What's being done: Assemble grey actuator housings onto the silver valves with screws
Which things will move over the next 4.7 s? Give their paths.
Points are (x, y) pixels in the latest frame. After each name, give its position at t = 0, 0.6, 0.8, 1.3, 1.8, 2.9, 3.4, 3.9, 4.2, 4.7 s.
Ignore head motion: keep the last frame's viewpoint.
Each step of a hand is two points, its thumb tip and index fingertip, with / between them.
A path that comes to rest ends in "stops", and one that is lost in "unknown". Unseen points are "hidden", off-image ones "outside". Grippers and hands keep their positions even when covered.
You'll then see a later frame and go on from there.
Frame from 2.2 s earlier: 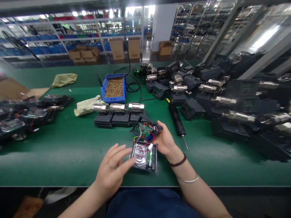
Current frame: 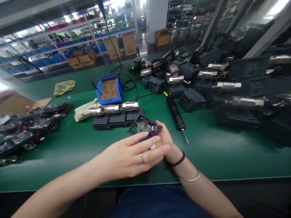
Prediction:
grey actuator housing with silver valve: (145, 134) (144, 153) (143, 152) (144, 146) (142, 146) (143, 149) (142, 159) (142, 160) (139, 169) (140, 179)
left hand: (146, 156)/(157, 163) (141, 141)/(150, 138) (140, 142)/(135, 150) (143, 157)/(153, 154) (147, 164)/(151, 160) (147, 156)/(146, 148) (142, 168)/(127, 151) (137, 166)/(133, 152) (134, 164)/(134, 145) (141, 196)/(131, 159)
right hand: (153, 120)/(143, 123) (153, 123)/(145, 125) (154, 123)/(144, 124) (153, 124)/(144, 125) (152, 125)/(141, 127) (150, 153)/(142, 139) (147, 175)/(138, 152) (150, 174)/(138, 153) (149, 184)/(135, 163) (147, 201)/(143, 170)

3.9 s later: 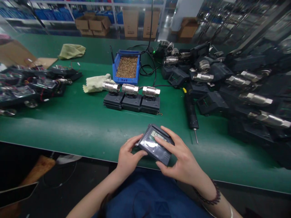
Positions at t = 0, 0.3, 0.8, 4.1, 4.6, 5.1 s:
grey actuator housing with silver valve: (156, 145) (153, 153) (150, 162) hidden (123, 128) (123, 128)
left hand: (147, 149)/(143, 137) (148, 147)/(146, 130) (147, 176)/(140, 142) unknown
right hand: (159, 160)/(153, 139) (158, 168)/(152, 147) (152, 181)/(152, 154) (289, 199)/outside (167, 159)/(161, 159) (151, 148)/(147, 144)

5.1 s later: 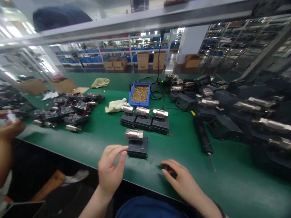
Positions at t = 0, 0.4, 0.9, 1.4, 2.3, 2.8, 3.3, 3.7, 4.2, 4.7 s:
grey actuator housing with silver valve: (137, 144) (138, 146) (164, 138) (192, 129) stops
grey actuator housing with silver valve: (76, 122) (76, 122) (76, 122) (76, 122) (76, 122) (85, 129) (94, 137) (145, 175) (162, 153) (165, 140)
left hand: (122, 157)/(125, 155) (133, 151)/(131, 143) (136, 155)/(139, 147) (129, 128)/(126, 116) (131, 127)/(129, 118) unknown
right hand: (163, 169)/(159, 165) (141, 158)/(141, 135) unknown

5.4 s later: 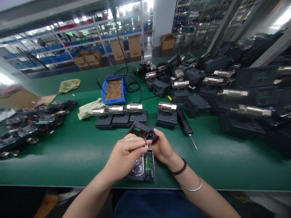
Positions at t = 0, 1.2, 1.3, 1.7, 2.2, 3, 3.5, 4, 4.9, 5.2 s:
grey actuator housing with silver valve: (144, 154) (141, 148) (141, 148) (141, 148) (142, 146) (142, 146) (144, 146) (145, 152) (141, 172) (143, 172)
left hand: (148, 146)/(154, 146) (151, 159)/(152, 158) (150, 160)/(153, 159) (146, 165)/(154, 159) (155, 159)/(153, 159) (150, 160)/(152, 164) (146, 157)/(147, 158) (149, 162)/(146, 154) (146, 188)/(127, 155) (142, 188)/(130, 154)
right hand: (153, 129)/(142, 133) (151, 132)/(145, 139) (151, 132)/(145, 137) (152, 133)/(145, 135) (152, 133)/(143, 136) (153, 135)/(146, 135) (157, 136)/(147, 135) (155, 155)/(146, 143) (149, 190)/(138, 169) (152, 190)/(141, 167)

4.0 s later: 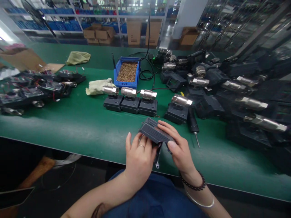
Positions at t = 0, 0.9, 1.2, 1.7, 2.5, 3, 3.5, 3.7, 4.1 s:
grey actuator housing with silver valve: (154, 136) (146, 153) (148, 153) (149, 154) (146, 156) (147, 165) (145, 163) stops
left hand: (155, 145)/(153, 138) (147, 167)/(132, 137) (143, 166)/(135, 136) (139, 148)/(145, 130) (135, 150)/(137, 136) (140, 162)/(139, 143) (144, 177)/(139, 153) (144, 177)/(139, 153) (142, 176)/(140, 154)
right hand: (167, 139)/(157, 128) (150, 168)/(146, 148) (153, 169)/(149, 148) (153, 174)/(152, 150) (154, 169)/(146, 153) (155, 169)/(157, 141) (148, 181)/(146, 152) (147, 180)/(147, 154) (147, 181)/(146, 155)

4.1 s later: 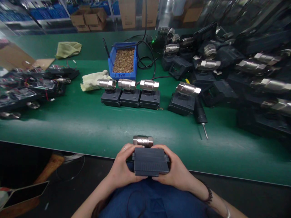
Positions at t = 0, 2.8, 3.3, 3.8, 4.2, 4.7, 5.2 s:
grey actuator housing with silver valve: (150, 159) hidden (163, 126) stops
grey actuator housing with silver valve: (21, 99) (27, 104) (24, 138) (112, 164) (129, 153) (119, 147) (111, 154)
left hand: (148, 173)/(144, 150) (36, 105)/(31, 105) (54, 134)/(51, 130) unknown

